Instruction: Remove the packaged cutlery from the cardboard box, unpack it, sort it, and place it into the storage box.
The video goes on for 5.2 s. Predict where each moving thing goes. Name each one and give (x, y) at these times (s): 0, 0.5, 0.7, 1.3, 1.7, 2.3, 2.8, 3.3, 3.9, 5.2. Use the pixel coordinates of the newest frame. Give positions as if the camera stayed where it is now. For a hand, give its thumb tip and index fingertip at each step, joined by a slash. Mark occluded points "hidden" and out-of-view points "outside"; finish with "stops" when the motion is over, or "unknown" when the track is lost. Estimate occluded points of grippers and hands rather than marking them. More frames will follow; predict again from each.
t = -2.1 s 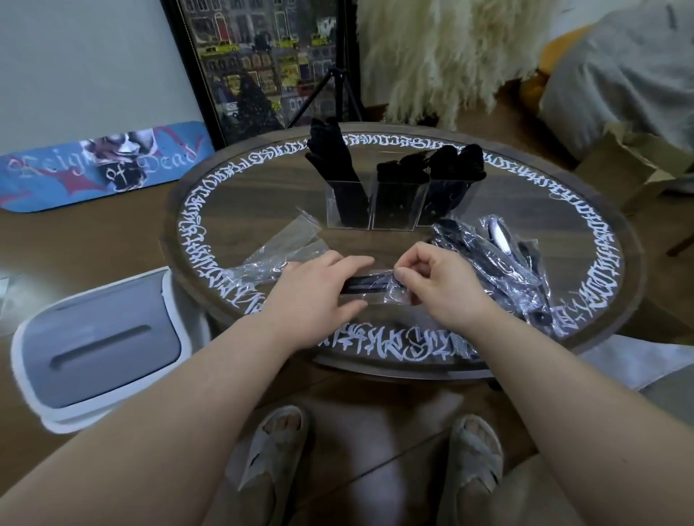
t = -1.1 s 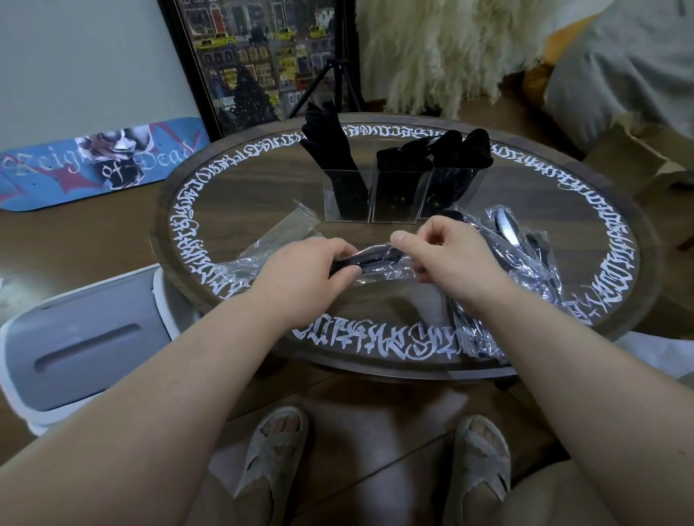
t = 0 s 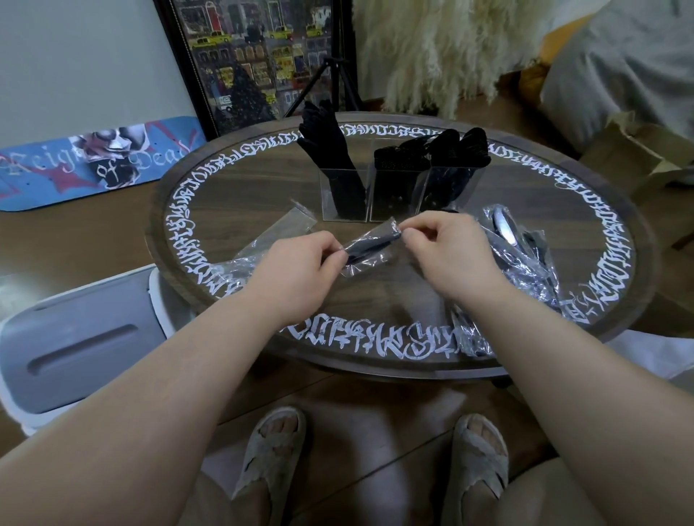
clear plastic cutlery wrapper: (360, 251) (356, 251) (347, 237) (319, 242) (311, 250) (266, 258) stops
black plastic knife: (358, 249) (356, 253) (356, 237) (385, 236) (383, 242) (377, 223) (399, 254) (364, 251) (339, 126) (366, 146)
black plastic fork: hidden hidden hidden hidden hidden hidden (406, 258) (376, 247) (430, 151) (402, 57)
black plastic spoon: hidden hidden hidden hidden hidden hidden (408, 260) (409, 257) (455, 153) (466, 145)
left hand: (345, 247)/(344, 258) (351, 242)/(345, 220) (305, 230)/(305, 205) (263, 232)/(259, 208) (293, 258)/(305, 254) (352, 202)/(349, 212) (387, 224)/(392, 212) (366, 209)/(378, 191) (332, 53)/(336, 42) (398, 4)/(396, 5)
right hand: (406, 227)/(393, 232) (393, 242)/(381, 241) (404, 230)/(402, 231) (430, 223)/(430, 226) (430, 225)/(427, 228) (429, 238)/(431, 239) (397, 230)/(380, 211) (405, 219)/(402, 223) (472, 132)/(470, 121) (507, 91)/(500, 73)

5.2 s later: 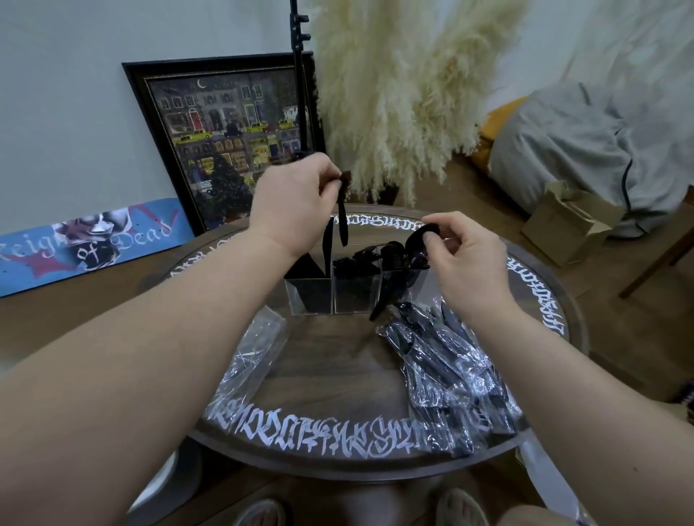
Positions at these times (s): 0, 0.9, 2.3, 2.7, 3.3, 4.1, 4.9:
clear plastic cutlery wrapper: (439, 342) (439, 342) (449, 341) (456, 338) (340, 378) (309, 364) (318, 374)
black plastic spoon: (399, 273) (426, 229) hidden hidden hidden hidden hidden
black plastic knife: hidden hidden (441, 339) (445, 333) (337, 364) (306, 351) (320, 359)
left hand: (335, 176)/(335, 172) (395, 281)/(387, 233) (442, 383)/(439, 337) (444, 347)/(445, 315) (322, 357)/(324, 354) (301, 348)/(298, 333) (310, 352)/(316, 336)
right hand: (426, 232)/(418, 223) (454, 201)/(447, 199) (465, 355)/(475, 347) (475, 337)/(474, 339) (373, 343)/(365, 343) (377, 328)/(371, 325) (357, 340)/(344, 339)

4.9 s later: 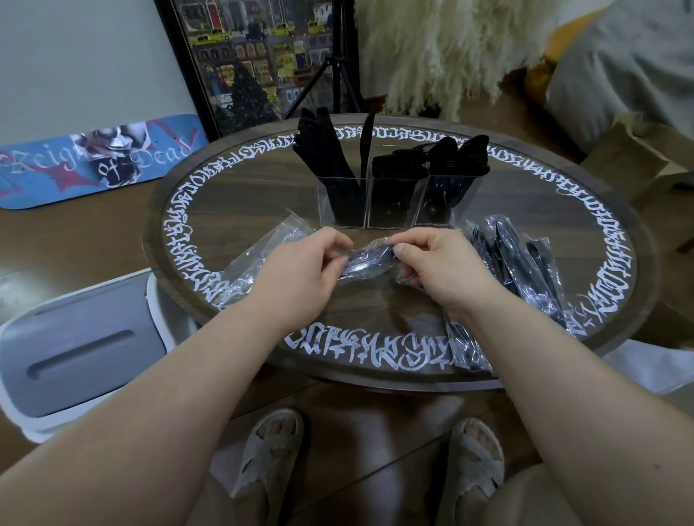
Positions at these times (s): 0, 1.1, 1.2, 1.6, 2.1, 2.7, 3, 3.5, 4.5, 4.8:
clear plastic cutlery wrapper: (358, 262) (303, 265) (307, 270) stops
black plastic knife: (354, 262) (382, 213) (378, 213) (345, 225) (373, 261) (365, 263) (358, 252) (342, 102) hidden hidden
black plastic fork: hidden hidden hidden hidden (375, 263) (375, 260) (399, 248) (424, 162) (425, 186) (407, 199)
black plastic spoon: hidden hidden hidden (341, 217) (378, 256) (398, 257) (418, 249) (436, 170) (427, 186) (414, 195)
left hand: (344, 253)/(350, 238) (280, 241)/(267, 224) (307, 231)/(299, 223) (334, 202)/(331, 209) (385, 233)/(386, 221) (372, 227)/(397, 233) (354, 227)/(364, 218) (322, 55)/(321, 37) (360, 137)/(386, 107) (407, 132)/(423, 118)
right hand: (397, 246)/(383, 242) (446, 216)/(442, 209) (441, 219)/(438, 211) (401, 258)/(398, 253) (385, 227)/(386, 206) (402, 225)/(407, 228) (427, 215)/(425, 208) (457, 128)/(454, 116) (442, 144)/(431, 141) (426, 150)/(415, 139)

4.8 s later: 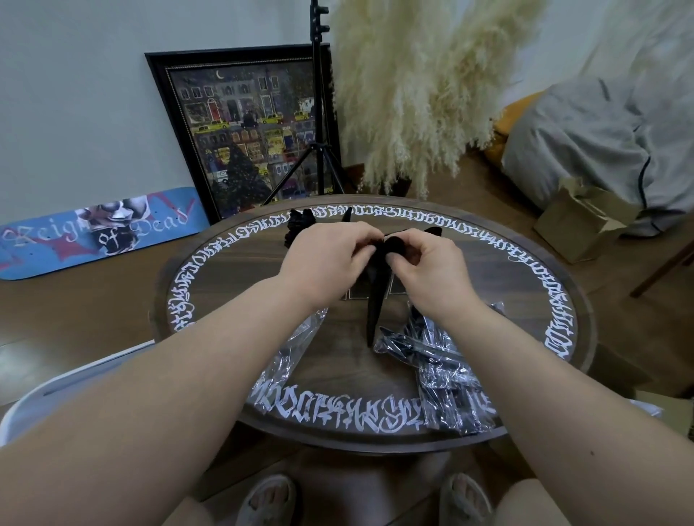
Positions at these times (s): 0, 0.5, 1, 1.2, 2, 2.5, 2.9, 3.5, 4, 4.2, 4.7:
clear plastic cutlery wrapper: hidden hidden hidden hidden (480, 337) (480, 337) (480, 337) (480, 337) (484, 334) (467, 307) (386, 345)
black plastic fork: (375, 291) (345, 214) (352, 245) (367, 198) hidden hidden hidden hidden hidden hidden hidden
black plastic spoon: (381, 287) (406, 270) (429, 270) (422, 272) (487, 184) (434, 222) (428, 240) hidden hidden hidden hidden
black plastic knife: hidden hidden hidden hidden hidden hidden hidden hidden (489, 335) (472, 309) (386, 350)
left hand: (371, 243)/(383, 230) (341, 161)/(346, 156) (361, 203)/(363, 196) (362, 174)/(364, 167) (412, 248)/(403, 208) (415, 251)/(409, 221) (413, 251)/(414, 219) (433, 332)/(432, 304) (437, 362)/(435, 330) (439, 347)/(439, 314) (391, 344)/(388, 335)
right hand: (387, 253)/(378, 246) (420, 235)/(409, 230) (449, 237)/(443, 237) (443, 238)/(437, 237) (531, 164)/(526, 160) (457, 203)/(447, 201) (456, 234)/(423, 216) (501, 311)/(495, 301) (499, 339)/(505, 345) (506, 328)/(496, 327) (406, 346)/(403, 348)

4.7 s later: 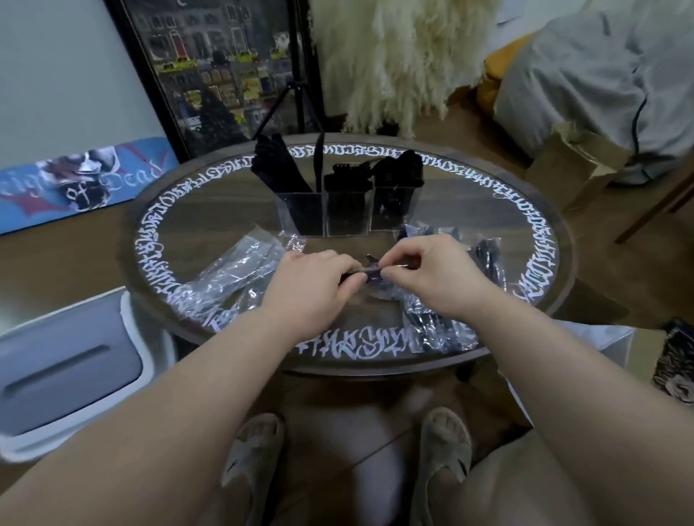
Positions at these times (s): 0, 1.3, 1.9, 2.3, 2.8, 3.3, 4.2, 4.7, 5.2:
clear plastic cutlery wrapper: (363, 274) (314, 275) (311, 274) (309, 274) (300, 264) (245, 251) (255, 251) (275, 255) (275, 255)
black plastic knife: (360, 273) (300, 275) (303, 276) (302, 276) (312, 265) (347, 236) (344, 242) (328, 253) (339, 275)
black plastic spoon: hidden hidden hidden hidden hidden (349, 226) (344, 231) (326, 249) (341, 275)
left hand: (366, 267)/(363, 261) (298, 273)/(295, 276) (304, 280)/(300, 276) (306, 276)/(307, 268) (260, 256)/(273, 242) (192, 256)/(192, 242) (245, 278)/(249, 229) (299, 231)/(288, 223) (335, 245)/(335, 236)
right hand: (381, 268)/(377, 269) (374, 252)/(368, 250) (344, 257)/(336, 262) (342, 261)/(333, 259) (352, 260)/(348, 256) (390, 235)/(385, 232) (386, 240)/(380, 235) (362, 268)/(356, 264) (342, 245)/(333, 228)

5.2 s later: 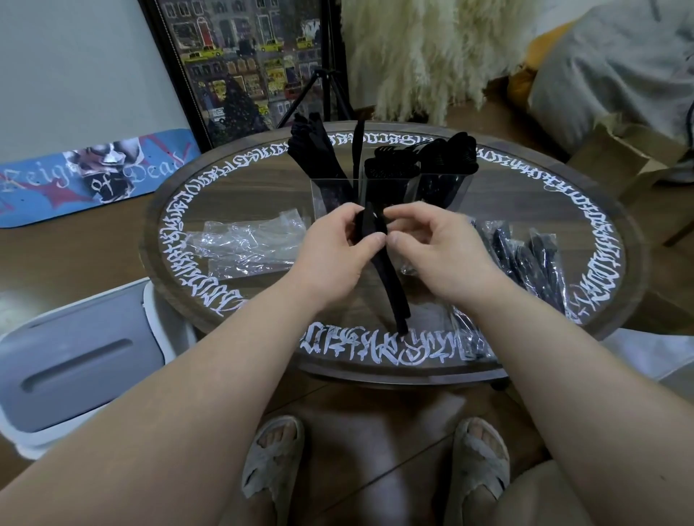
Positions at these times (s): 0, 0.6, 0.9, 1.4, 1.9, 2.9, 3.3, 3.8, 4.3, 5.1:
black plastic knife: (385, 269) (380, 263) (343, 218) (332, 115) (367, 100) stops
black plastic fork: (386, 271) (387, 264) (409, 240) (431, 168) (418, 179) (370, 114) (395, 150) hidden hidden hidden
black plastic spoon: (387, 269) (391, 264) (420, 237) (434, 169) (424, 178) (426, 175) (481, 126) (487, 99) (453, 149) hidden
left hand: (381, 236)/(382, 225) (366, 237)/(392, 218) (326, 192)/(343, 176) (322, 77)/(325, 77) (345, 144)/(343, 147) (363, 67)/(367, 63) (366, 140)/(371, 132) (442, 179)/(424, 110) (424, 177)/(407, 145) (416, 184)/(410, 142)
right hand: (389, 235)/(379, 216) (387, 226)/(382, 225) (442, 192)/(430, 176) (461, 132)/(457, 119) (442, 149)/(428, 141) (457, 135)/(441, 128) (519, 104)/(510, 90) (536, 60)/(523, 57) (481, 123)/(467, 120) (437, 174)/(450, 124)

